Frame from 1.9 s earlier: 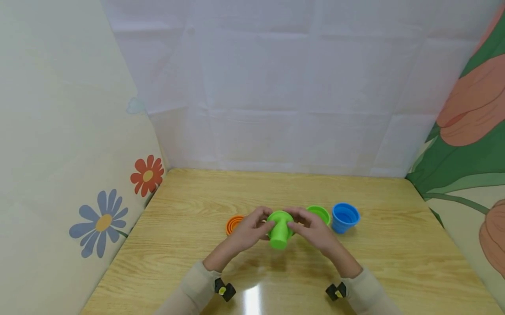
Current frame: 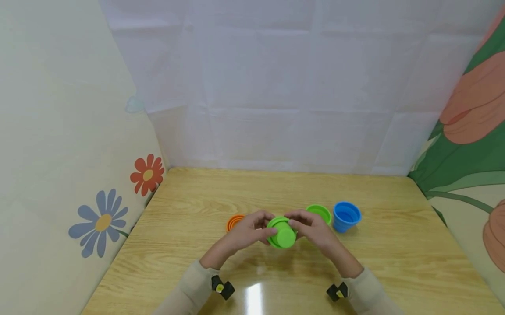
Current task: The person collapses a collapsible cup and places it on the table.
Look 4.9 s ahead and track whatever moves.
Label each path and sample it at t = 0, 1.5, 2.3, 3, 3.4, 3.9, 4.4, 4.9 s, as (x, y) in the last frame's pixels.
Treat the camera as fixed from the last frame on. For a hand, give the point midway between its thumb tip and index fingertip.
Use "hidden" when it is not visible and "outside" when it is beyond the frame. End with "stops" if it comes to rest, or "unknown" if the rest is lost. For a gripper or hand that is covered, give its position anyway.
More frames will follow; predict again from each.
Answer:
left hand: (261, 224) (260, 236) (264, 230) (264, 227) (264, 224) (264, 225) (261, 218) (260, 218)
right hand: (270, 217) (269, 235) (268, 227) (266, 228) (267, 224) (271, 218) stops

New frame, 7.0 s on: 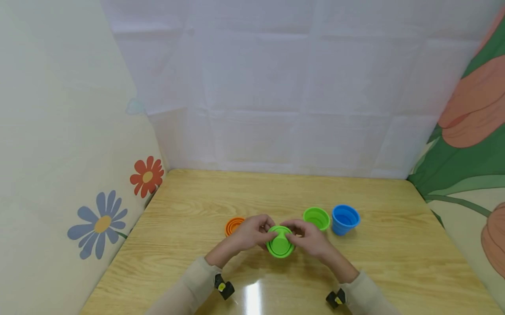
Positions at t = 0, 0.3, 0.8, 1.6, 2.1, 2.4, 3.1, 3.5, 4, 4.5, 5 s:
green collapsible cup: (280, 242) (278, 242) (278, 242) (277, 236) (273, 236) (270, 230) (273, 229) (274, 233) (275, 233) (276, 232) (274, 228)
left hand: (261, 232) (259, 233) (258, 230) (257, 228) (252, 228) (248, 226) (249, 230) (249, 238) (250, 238) (252, 239) (247, 219)

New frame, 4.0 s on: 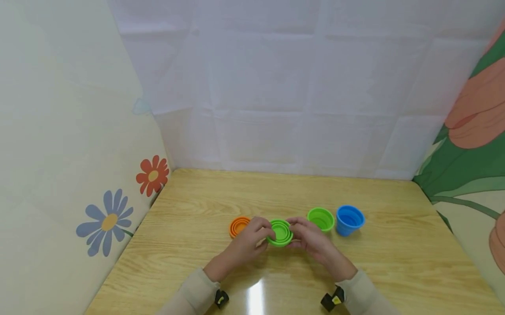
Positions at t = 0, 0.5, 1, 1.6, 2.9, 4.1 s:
left hand: (254, 237) (256, 238) (251, 218) (252, 221) (249, 220) (273, 212)
right hand: (270, 223) (270, 222) (270, 219) (268, 219) (267, 218) (288, 222)

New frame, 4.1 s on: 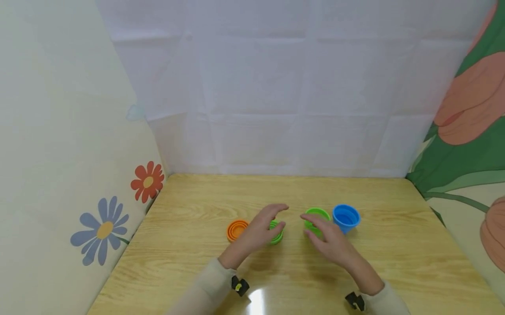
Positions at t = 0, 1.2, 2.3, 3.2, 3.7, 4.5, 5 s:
green collapsible cup: (317, 220) (315, 222) (302, 238) (294, 243) (292, 240) (290, 237) (289, 236)
left hand: (270, 214) (292, 226) (280, 227) (270, 234) (269, 232) stops
right hand: (285, 223) (304, 231) (290, 227) (280, 231) (281, 227) stops

